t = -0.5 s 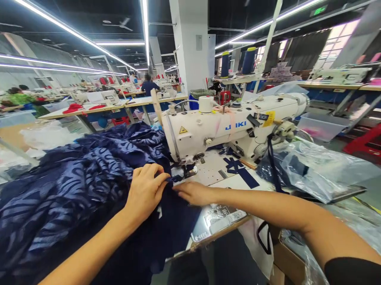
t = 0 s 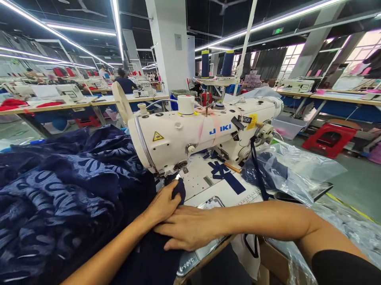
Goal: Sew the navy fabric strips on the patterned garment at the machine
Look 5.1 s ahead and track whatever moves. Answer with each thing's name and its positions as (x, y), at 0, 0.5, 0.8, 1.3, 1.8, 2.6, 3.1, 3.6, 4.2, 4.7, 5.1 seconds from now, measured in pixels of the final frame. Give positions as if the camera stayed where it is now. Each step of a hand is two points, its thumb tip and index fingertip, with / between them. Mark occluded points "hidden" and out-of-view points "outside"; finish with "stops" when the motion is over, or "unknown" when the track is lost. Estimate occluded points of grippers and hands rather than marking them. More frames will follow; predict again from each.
navy patterned garment: (158, 234) (154, 247) (153, 247) (159, 238) (153, 232) (146, 223) (144, 222) (143, 219) (142, 215) (142, 212) (142, 209)
small navy fabric strip: (217, 166) (212, 167) (189, 179) (190, 183) (189, 184) (174, 185) (172, 187) (169, 191) (167, 187) (166, 186) (165, 183)
left hand: (178, 193)/(182, 190) (162, 201)/(169, 192) (165, 204)/(169, 203) (179, 195)/(168, 213) (172, 196)/(173, 200) (170, 209)/(175, 204) (172, 208)/(175, 207) (167, 214)/(167, 213) (166, 206)/(170, 207) (166, 201)/(170, 201) (167, 199)/(172, 195)
right hand: (164, 252)/(157, 235) (216, 170)/(216, 174) (196, 179)/(191, 182) (190, 190)/(191, 191) (192, 186)/(192, 188) (181, 187)/(182, 189) (175, 189)/(176, 192) (180, 196)/(174, 197) (179, 188)/(170, 189) (180, 185)/(170, 185) (179, 184)/(170, 183)

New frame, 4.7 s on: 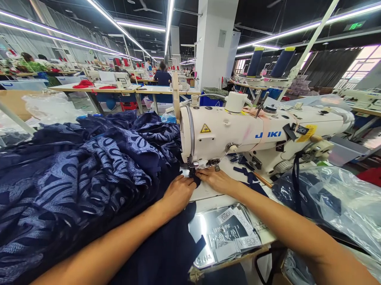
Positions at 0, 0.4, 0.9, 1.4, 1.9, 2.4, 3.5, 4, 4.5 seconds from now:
navy patterned garment: (168, 192) (168, 189) (165, 181) (167, 185) (165, 180) (164, 181) (161, 183) (163, 181) (165, 181)
left hand: (190, 188)/(193, 190) (191, 187)/(195, 185) (184, 181)/(189, 182) (184, 186)/(194, 182) (180, 188)/(193, 184) (180, 186)/(192, 183) (187, 183)/(185, 175) (193, 189)/(188, 171) (195, 190)/(189, 168)
right hand: (205, 178)/(195, 175) (203, 177)/(194, 173) (198, 183)/(195, 182) (199, 182)/(195, 184) (199, 184)/(196, 185) (198, 184)/(196, 185) (197, 171)/(196, 171) stops

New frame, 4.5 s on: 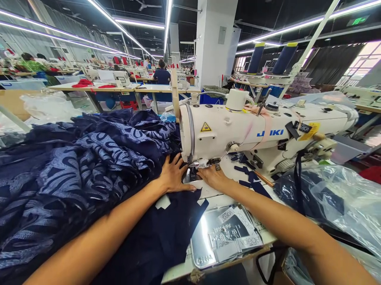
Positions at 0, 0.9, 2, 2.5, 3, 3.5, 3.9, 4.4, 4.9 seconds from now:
navy patterned garment: (166, 180) (176, 204) (170, 200) (170, 195) (170, 195) (168, 195) (169, 190) stops
small navy fabric strip: hidden (238, 162) (201, 175) (200, 176) (197, 179) (196, 179) (195, 177) (195, 175) (194, 172)
left hand: (195, 189)/(190, 167) (195, 195)/(188, 202) (185, 200)/(198, 193) (188, 199)/(196, 196) (191, 198)/(195, 196) (188, 200)/(195, 196) (191, 192)/(195, 191) (192, 189)/(195, 188) (193, 186)/(195, 184)
right hand: (197, 172)/(197, 172) (237, 167)/(236, 169) (202, 180)/(202, 181) (202, 179)/(201, 182) (201, 187)/(197, 186) (202, 189)/(200, 188) (202, 183)/(196, 179) (204, 179)/(195, 176) (204, 176)/(195, 174)

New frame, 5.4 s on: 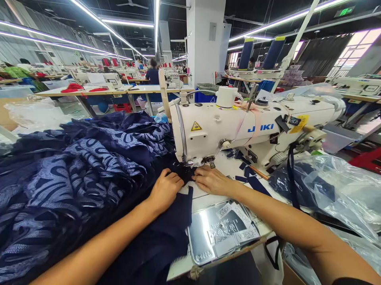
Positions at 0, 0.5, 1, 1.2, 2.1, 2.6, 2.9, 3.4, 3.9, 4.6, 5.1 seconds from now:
navy patterned garment: (162, 180) (164, 182) (165, 182) (163, 181) (162, 177) (160, 172) (160, 172) (159, 179) (161, 178) (163, 178) (169, 206)
left hand: (177, 184)/(183, 187) (180, 184)/(190, 182) (175, 187)/(190, 184) (172, 191)/(189, 184) (174, 184)/(189, 181) (172, 178)/(187, 176) (181, 178)/(183, 176) (189, 186)/(183, 168) (191, 187)/(185, 166) (193, 184)/(187, 165) (166, 206)/(179, 204)
right hand: (196, 182)/(193, 180) (198, 183)/(192, 184) (196, 183)/(193, 184) (196, 185)/(193, 185) (194, 184)/(192, 181) (196, 179)/(193, 175) (193, 164)/(192, 167) (200, 171)/(197, 173) (195, 172)/(196, 174) (195, 172)/(194, 171) (230, 158)/(229, 160)

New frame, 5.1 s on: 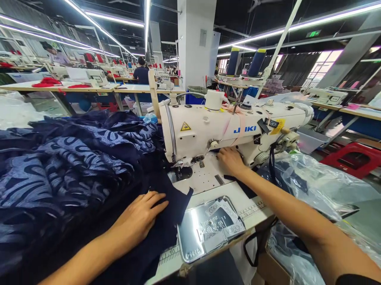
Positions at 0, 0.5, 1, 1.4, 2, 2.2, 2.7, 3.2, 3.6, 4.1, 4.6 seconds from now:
navy patterned garment: (158, 207) (149, 211) (159, 183) (155, 195) (156, 193) (155, 194) (156, 191) (155, 189) (156, 187) (155, 182) (153, 182)
small navy fabric strip: (218, 154) (208, 165) (197, 174) (192, 180) (186, 176) (186, 176) (183, 177) (183, 177) (183, 175) (181, 174) (179, 174)
left hand: (155, 208)/(168, 205) (171, 193)/(172, 201) (181, 183)/(182, 189) (175, 201)/(186, 191) (179, 199)/(186, 195) (177, 199)/(185, 195) (176, 198)/(183, 193) (177, 193)/(184, 187) (178, 189)/(184, 184) (174, 188)/(182, 186) (172, 187)/(181, 182)
right hand: (219, 158)/(218, 161) (213, 164)/(210, 167) (200, 177)/(200, 178) (194, 183)/(194, 183) (185, 178)/(186, 181) (186, 178)/(186, 181) (189, 184)/(183, 181) (191, 178)/(182, 177) (192, 177)/(182, 174) (189, 177)/(183, 174) (187, 182)/(181, 183)

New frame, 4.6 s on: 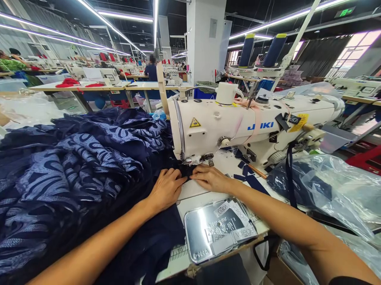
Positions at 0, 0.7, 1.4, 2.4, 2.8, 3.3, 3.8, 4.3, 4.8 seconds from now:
navy patterned garment: (162, 178) (161, 177) (161, 174) (156, 175) (158, 174) (161, 173) (161, 175) (150, 220) (162, 188)
left hand: (180, 184)/(189, 179) (173, 186)/(187, 181) (172, 181)/(187, 177) (175, 175)/(180, 169) (176, 174)/(181, 167) (177, 172)/(182, 166) (175, 170)/(181, 168) (159, 208)/(170, 205) (167, 194)/(175, 198)

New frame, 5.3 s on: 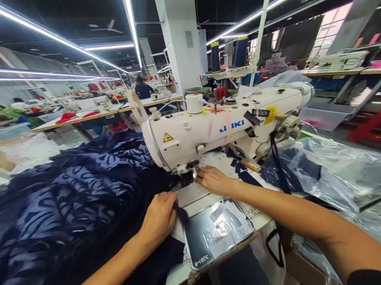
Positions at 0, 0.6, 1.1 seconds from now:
navy patterned garment: (152, 218) (155, 226) (153, 210)
left hand: (169, 207)/(177, 207) (169, 221)/(175, 219) (178, 196)/(177, 199)

